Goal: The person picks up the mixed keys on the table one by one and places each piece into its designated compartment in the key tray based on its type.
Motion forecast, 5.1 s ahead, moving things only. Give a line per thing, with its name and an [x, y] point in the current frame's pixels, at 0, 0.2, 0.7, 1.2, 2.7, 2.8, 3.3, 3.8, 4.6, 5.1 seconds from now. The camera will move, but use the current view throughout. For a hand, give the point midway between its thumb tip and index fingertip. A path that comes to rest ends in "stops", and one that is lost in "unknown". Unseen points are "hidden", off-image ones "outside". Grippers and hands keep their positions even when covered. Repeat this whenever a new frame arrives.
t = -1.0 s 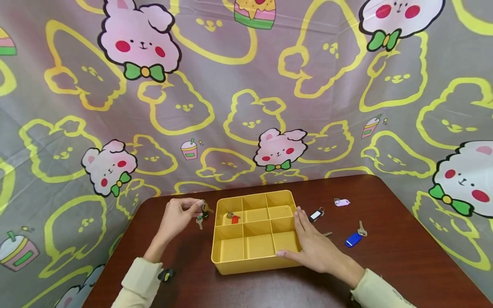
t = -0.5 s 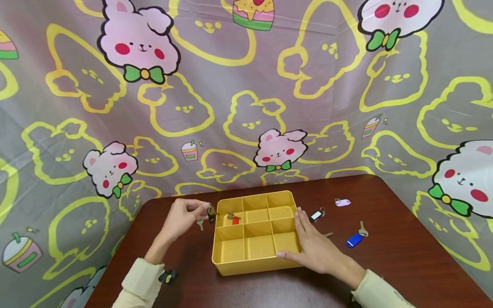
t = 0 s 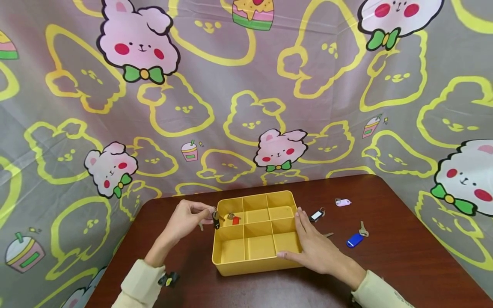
key with black tag: [216, 220] [219, 221] [224, 226] [226, 228] [241, 258] stops
left hand: [213, 212] [215, 213] [221, 218] [224, 220] [228, 229] [227, 228] [219, 223] [209, 215] [201, 212] [201, 213]

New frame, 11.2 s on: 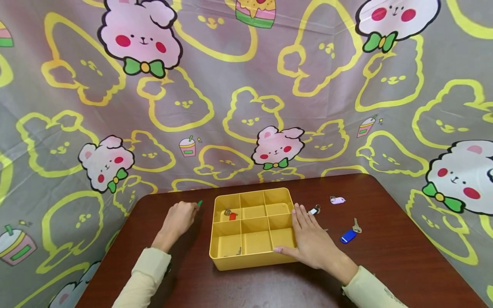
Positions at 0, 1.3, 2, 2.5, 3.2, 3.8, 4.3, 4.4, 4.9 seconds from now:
key with green tag: [200, 204] [205, 208] [209, 206] [213, 203] [221, 200] [226, 197] [231, 194] [231, 194] [237, 192]
left hand: [196, 211] [201, 200] [204, 196] [207, 194] [216, 191] [221, 187] [226, 185] [227, 184] [233, 182]

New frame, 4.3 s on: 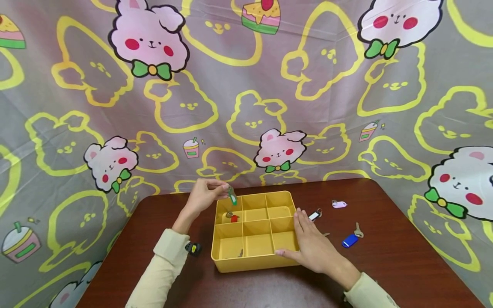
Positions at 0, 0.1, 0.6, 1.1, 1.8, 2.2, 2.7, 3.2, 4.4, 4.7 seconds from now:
key with green tag: [233, 196] [233, 196] [240, 194] [247, 195] [252, 196] [253, 198] [253, 198] [256, 199] [257, 214] [257, 214]
left hand: [228, 186] [229, 185] [236, 184] [244, 184] [250, 185] [251, 187] [251, 187] [254, 189] [255, 191] [256, 193]

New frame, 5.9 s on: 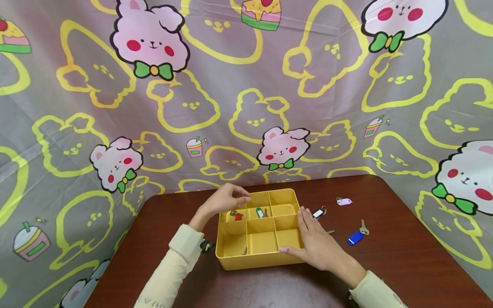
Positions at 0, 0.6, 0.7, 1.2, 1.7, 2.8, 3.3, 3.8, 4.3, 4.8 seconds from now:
left hand: [250, 200] [248, 208] [248, 208] [247, 213] [241, 219] [236, 227] [234, 228] [232, 231] unknown
right hand: [290, 230] [291, 229] [291, 229] [293, 223] [305, 223] [319, 223] [327, 225] [339, 226] [347, 228] [356, 232]

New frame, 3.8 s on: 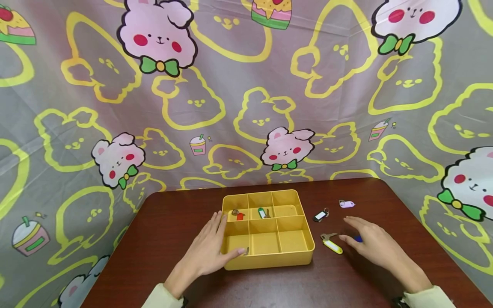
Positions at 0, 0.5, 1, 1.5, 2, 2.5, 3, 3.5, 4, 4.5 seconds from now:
key with blue tag: [359, 240] [359, 240] [359, 240] [359, 240] [358, 237] [358, 237] [357, 238] [356, 237] [354, 235] [351, 231]
right hand: [342, 229] [350, 230] [359, 236] [363, 237] stops

